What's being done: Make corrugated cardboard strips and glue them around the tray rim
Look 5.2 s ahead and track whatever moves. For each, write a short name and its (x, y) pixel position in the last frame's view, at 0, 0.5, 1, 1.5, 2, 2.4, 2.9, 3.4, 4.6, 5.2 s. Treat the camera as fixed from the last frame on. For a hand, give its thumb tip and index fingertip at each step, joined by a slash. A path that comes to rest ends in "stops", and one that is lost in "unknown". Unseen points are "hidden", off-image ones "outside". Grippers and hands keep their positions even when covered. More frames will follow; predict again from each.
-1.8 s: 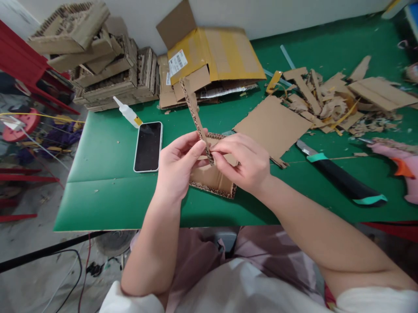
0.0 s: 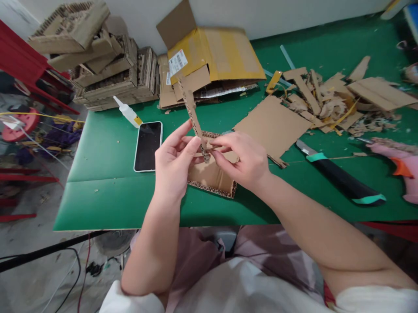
narrow corrugated cardboard strip: (195, 122) (198, 149) (201, 133) (213, 142) (217, 144) (220, 143) (219, 144) (218, 145) (219, 148) (222, 140)
left hand: (202, 137)/(194, 120) (201, 137)/(206, 132) (206, 142)/(205, 136) (213, 148)/(219, 136) (211, 150)/(226, 137) (214, 151)/(231, 137) (217, 149)/(227, 140) (218, 150)/(229, 140) (217, 151)/(230, 142) (215, 152)/(231, 138)
right hand: (214, 153)/(208, 147) (215, 154)/(204, 143) (218, 145)/(213, 138) (226, 150)/(214, 146) (224, 150)/(218, 150) (224, 152)/(221, 151) (226, 149)/(221, 148) (228, 147)/(223, 152) (229, 147)/(223, 150) (228, 148)/(221, 148)

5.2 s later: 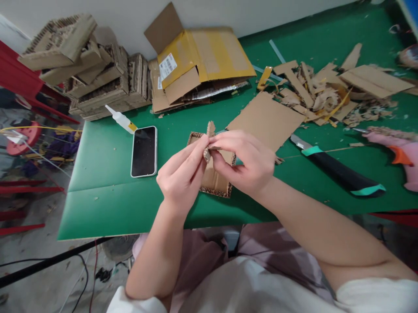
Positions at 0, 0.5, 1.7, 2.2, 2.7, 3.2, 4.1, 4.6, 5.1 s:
narrow corrugated cardboard strip: (209, 143) (209, 140) (203, 121) (201, 119) (204, 119) (203, 121) stops
left hand: (204, 154)/(217, 140) (206, 154)/(216, 138) (207, 149)/(202, 144) (206, 149)/(201, 142) (207, 148)/(203, 143) (205, 147)/(202, 144) (208, 147)/(202, 135) stops

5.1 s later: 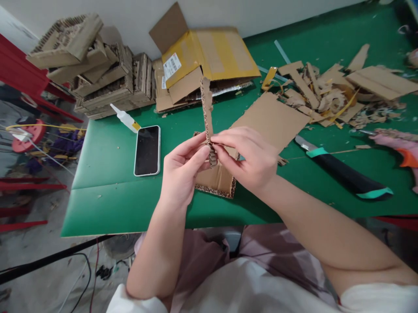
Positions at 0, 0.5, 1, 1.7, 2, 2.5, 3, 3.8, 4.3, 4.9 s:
narrow corrugated cardboard strip: (208, 123) (212, 125) (213, 126) (214, 127) (213, 127) (214, 128) (212, 127) (212, 131) stops

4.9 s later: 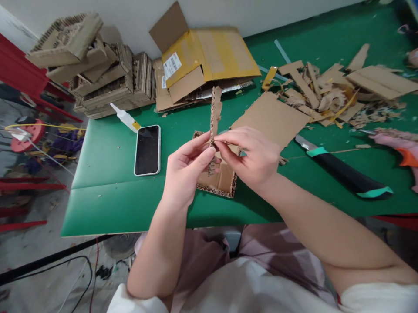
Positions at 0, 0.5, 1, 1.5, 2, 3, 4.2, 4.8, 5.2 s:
left hand: (219, 150)/(215, 133) (218, 150)/(214, 134) (216, 147)/(210, 131) (219, 150)/(214, 133) (221, 153)/(214, 131) (220, 152)/(216, 133) (207, 142)/(206, 133) (217, 147)/(215, 135) (219, 148)/(214, 134)
right hand: (218, 143)/(214, 145) (220, 141)/(214, 141) (221, 143)/(222, 131) (224, 141)/(220, 138) (220, 143)/(220, 134) (222, 139)/(216, 137) (220, 139)/(229, 104) (222, 138)/(216, 139) (221, 140)/(213, 139)

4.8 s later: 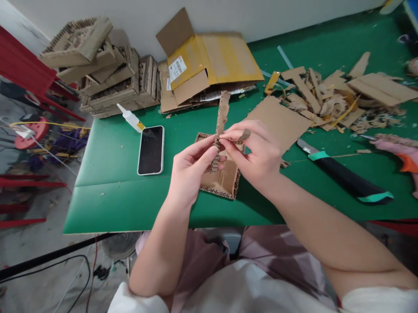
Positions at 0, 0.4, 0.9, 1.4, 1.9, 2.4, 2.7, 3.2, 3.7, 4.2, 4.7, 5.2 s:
narrow corrugated cardboard strip: (219, 131) (219, 132) (220, 133) (218, 133) (219, 135) (219, 138) (220, 140) (219, 142) (219, 142) (219, 144) (213, 134) (217, 134)
right hand: (226, 139)/(220, 141) (226, 142)/(218, 140) (229, 142)/(222, 140) (226, 142)/(216, 140) (225, 146)/(218, 143) (224, 148)/(220, 144) (224, 146)/(220, 145) (225, 144)/(221, 146) (225, 141)/(219, 140) (224, 142)/(219, 142) (227, 143)/(222, 139) (224, 142)/(217, 145)

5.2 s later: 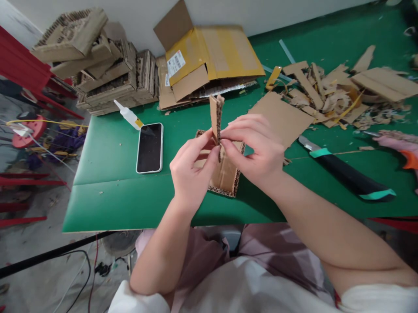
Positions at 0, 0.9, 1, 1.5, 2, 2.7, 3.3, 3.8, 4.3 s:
narrow corrugated cardboard strip: (217, 130) (215, 132) (216, 132) (215, 135) (217, 136) (217, 140) (213, 144) (209, 143) (214, 148)
left hand: (218, 149)/(217, 129) (219, 150)/(216, 132) (219, 150)/(216, 132) (219, 148)/(215, 132) (221, 149)/(217, 133) (221, 149)/(218, 135) (212, 145)/(212, 131) (210, 146)/(211, 130) (218, 144)/(217, 133)
right hand: (223, 139)/(217, 142) (224, 139)/(220, 145) (224, 139)/(222, 144) (223, 141)/(221, 142) (224, 140)/(222, 143) (224, 139)/(214, 136) (219, 145)/(212, 136) (220, 154)/(206, 137) (221, 144)/(211, 140)

